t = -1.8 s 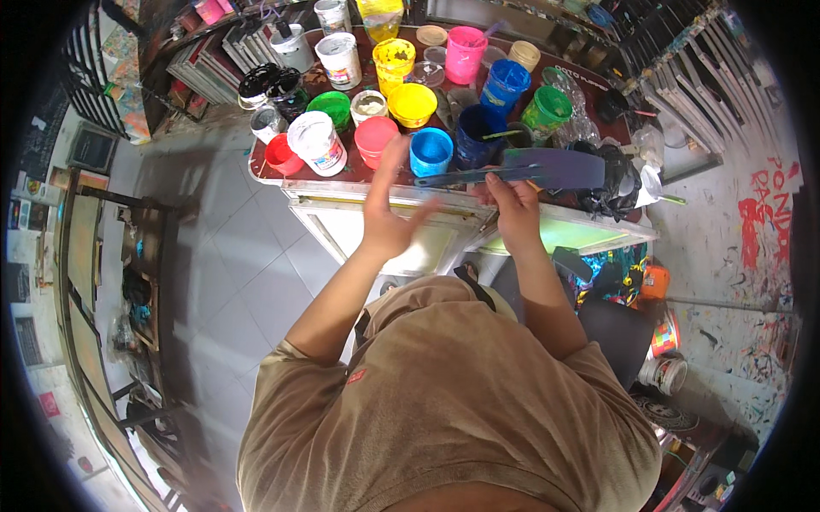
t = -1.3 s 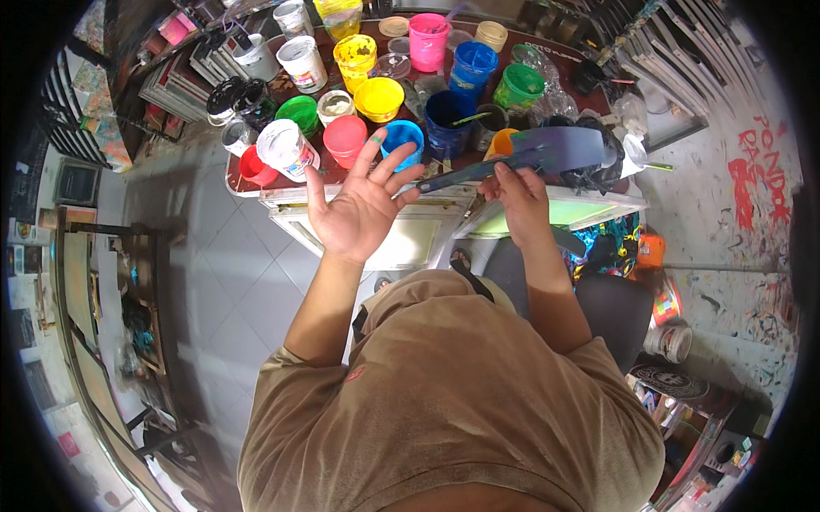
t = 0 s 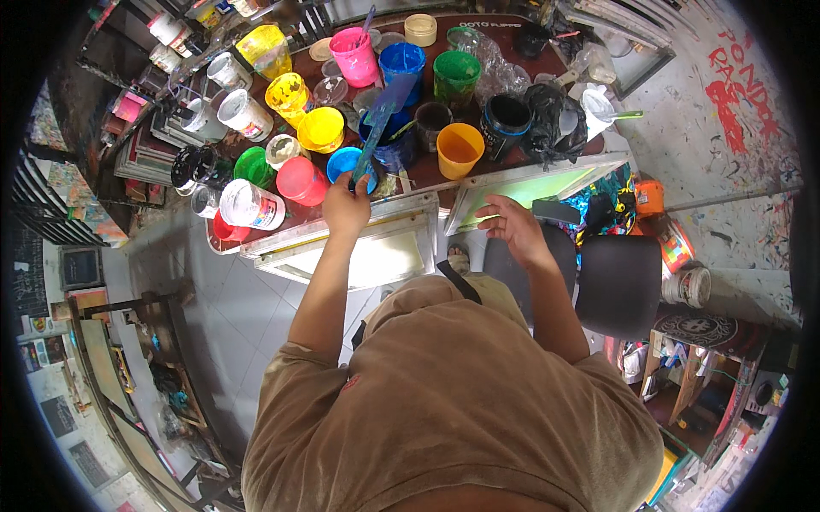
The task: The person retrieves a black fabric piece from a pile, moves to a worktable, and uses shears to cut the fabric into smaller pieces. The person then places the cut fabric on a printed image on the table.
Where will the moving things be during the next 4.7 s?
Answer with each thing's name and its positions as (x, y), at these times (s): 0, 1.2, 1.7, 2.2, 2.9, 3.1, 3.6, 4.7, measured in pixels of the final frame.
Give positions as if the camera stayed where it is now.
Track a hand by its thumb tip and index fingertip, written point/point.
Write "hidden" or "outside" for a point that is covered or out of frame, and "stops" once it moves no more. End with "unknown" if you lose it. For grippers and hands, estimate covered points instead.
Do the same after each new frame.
blue paint-stained spatula: (378, 125) (392, 206) (393, 195) (389, 183) stops
black office chair: (577, 273) (577, 273) (577, 273) (577, 273) (577, 273) (577, 273) (586, 287) (596, 355)
left hand: (365, 177)/(358, 176) (374, 247)/(364, 241) (367, 236)/(338, 226) (327, 255)/(323, 260) (393, 273)/(383, 273) (408, 285)/(399, 284) (411, 341)/(407, 330) (400, 352)/(395, 341)
right hand: (503, 199)/(485, 198) (491, 230)/(487, 227) (521, 238)/(520, 236) (524, 355)/(520, 361) (507, 430)/(505, 436) (537, 392)/(537, 399) (526, 336)/(516, 340) (553, 419)/(548, 423)

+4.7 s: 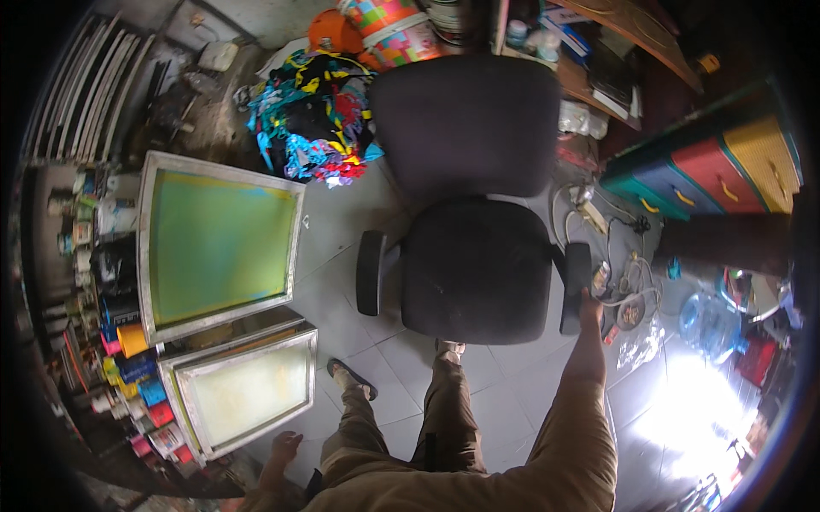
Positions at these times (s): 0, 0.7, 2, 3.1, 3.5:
black office chair: (471, 205) (368, 63) stops
left hand: (301, 440)/(295, 434) (289, 407)/(285, 401) (240, 375)/(244, 372) (200, 283)/(203, 278) (233, 260)/(233, 260)
right hand: (582, 289)/(588, 292) (511, 424)/(519, 423) (454, 465)/(461, 464) (360, 220)/(367, 220) (309, 136)/(318, 134)

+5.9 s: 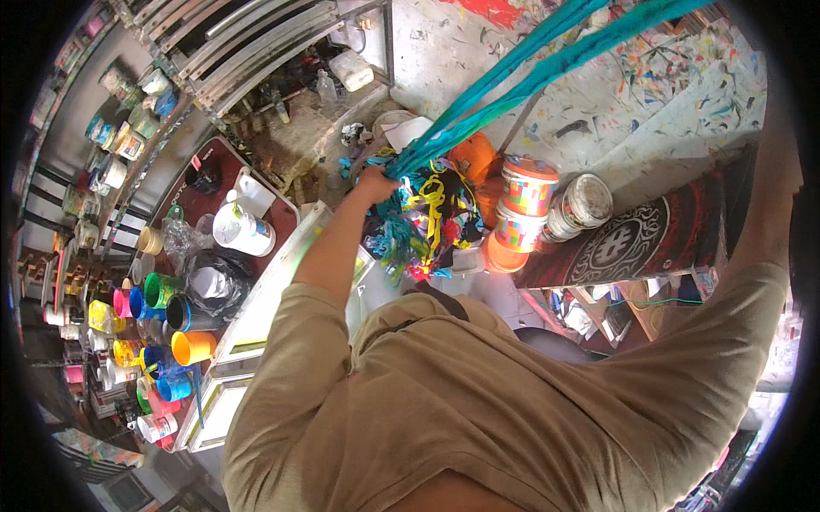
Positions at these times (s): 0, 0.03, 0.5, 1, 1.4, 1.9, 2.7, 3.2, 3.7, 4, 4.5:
bunch of teal fabric strips: (429, 143) (423, 141) (422, 80) (455, 88) (468, 101) (474, 73) (451, 120) (426, 196) stops
left hand: (402, 186)/(391, 179) (402, 182)/(391, 173) (444, 23)/(421, 4) (346, 56)/(354, 62) (311, 149)/(323, 153) (300, 202)/(311, 204) (307, 251)/(316, 253) (319, 255)/(328, 260) (334, 276)/(342, 282) (345, 301)/(350, 306) (353, 328)/(354, 335)

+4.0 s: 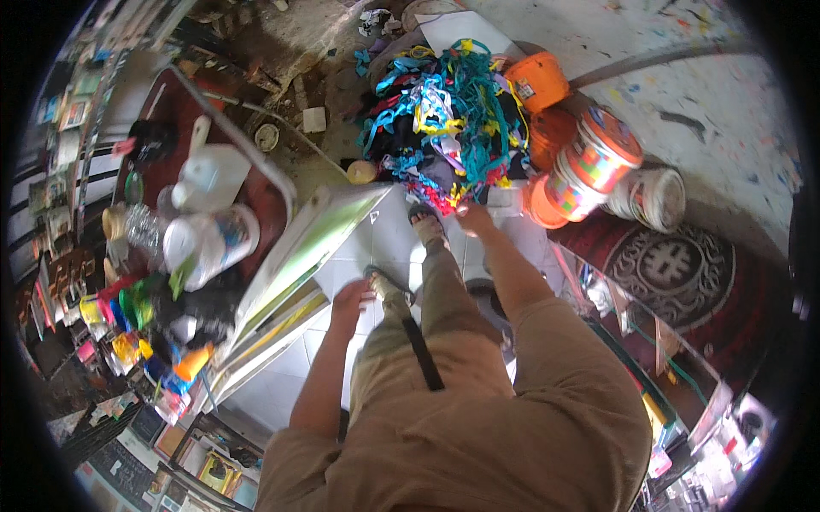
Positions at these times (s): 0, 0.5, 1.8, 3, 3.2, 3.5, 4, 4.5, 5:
black fabric piece: (441, 170) (436, 156) (640, 467) (701, 443) (720, 422) (721, 436) outside outside outside
left hand: (363, 284)/(368, 282) (368, 294)/(369, 298) (651, 498)/(662, 470) unknown
right hand: (455, 217)/(457, 209) (428, 170)/(438, 160) (648, 485)/(659, 476) (646, 472)/(655, 464) (699, 474)/(706, 468) (705, 439)/(719, 427) (541, 483)/(549, 484) (302, 492)/(301, 490) (315, 495)/(313, 493)

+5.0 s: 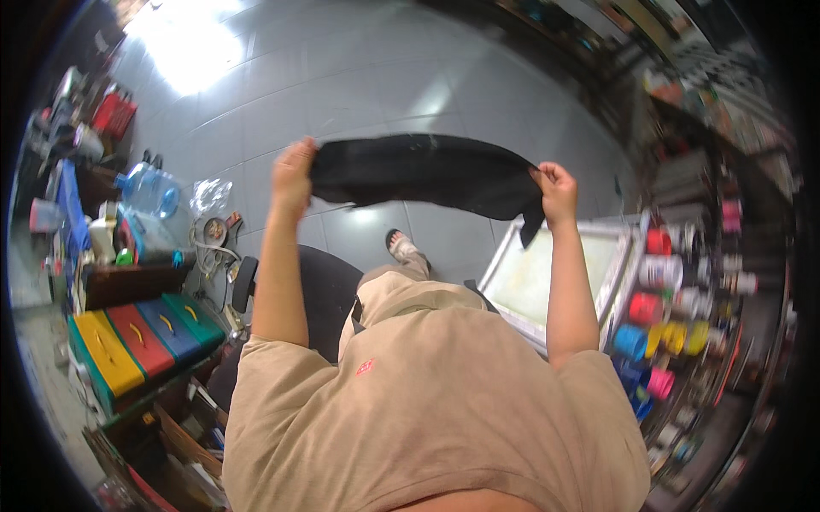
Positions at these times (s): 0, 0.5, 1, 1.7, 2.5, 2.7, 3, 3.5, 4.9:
black fabric piece: (423, 172) (313, 135) (178, 170) (146, 324) (125, 419) (116, 415) (82, 321) (101, 85) outside
large black-handled shears: hidden hidden hidden (94, 451) (92, 445) (83, 432) (43, 359) (141, 19) outside
left hand: (313, 144)/(320, 155) (245, 169)/(250, 173) (148, 224)/(150, 226) (143, 330)/(144, 332) (95, 430)/(106, 446) (88, 420)/(93, 429) (48, 355)/(48, 362) (125, 47)/(116, 51) outside
right hand: (531, 170)/(534, 170) (381, 75)/(383, 76) (214, 114)/(214, 113) (110, 280)/(109, 280) (123, 223)/(125, 224) (128, 214)/(129, 215) (130, 189)/(134, 190) (159, 14)/(147, 39) outside

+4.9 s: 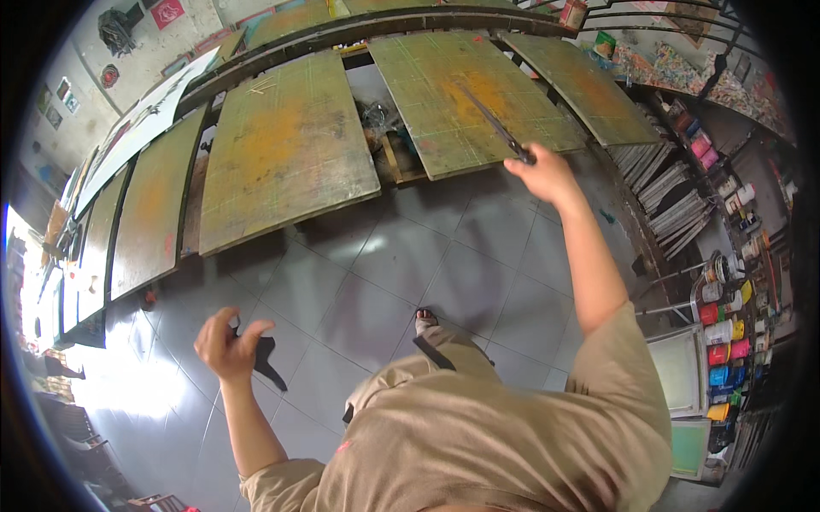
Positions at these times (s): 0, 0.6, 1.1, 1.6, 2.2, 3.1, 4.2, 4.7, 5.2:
black fabric piece: (263, 358) (315, 180) (321, 123) (253, 177) (298, 168) (293, 148) (271, 133) (273, 108) (287, 155)
large black-handled shears: (502, 129) (494, 115) stops
left hand: (276, 321)/(233, 309) (317, 144)/(274, 122) (313, 7)/(323, 46) (128, 81)/(166, 78) (260, 214)/(245, 189) (217, 157)/(204, 140) (199, 151)/(204, 153) (197, 152)/(198, 146) (215, 209)/(216, 203)
right hand: (507, 166)/(524, 151) (508, 127)/(527, 117) (335, 211)/(334, 171) (300, 196)/(290, 190) (344, 129)/(337, 131) (402, 116)/(397, 109) (393, 92)/(392, 80) (386, 87)/(377, 71) (410, 136)/(402, 127)

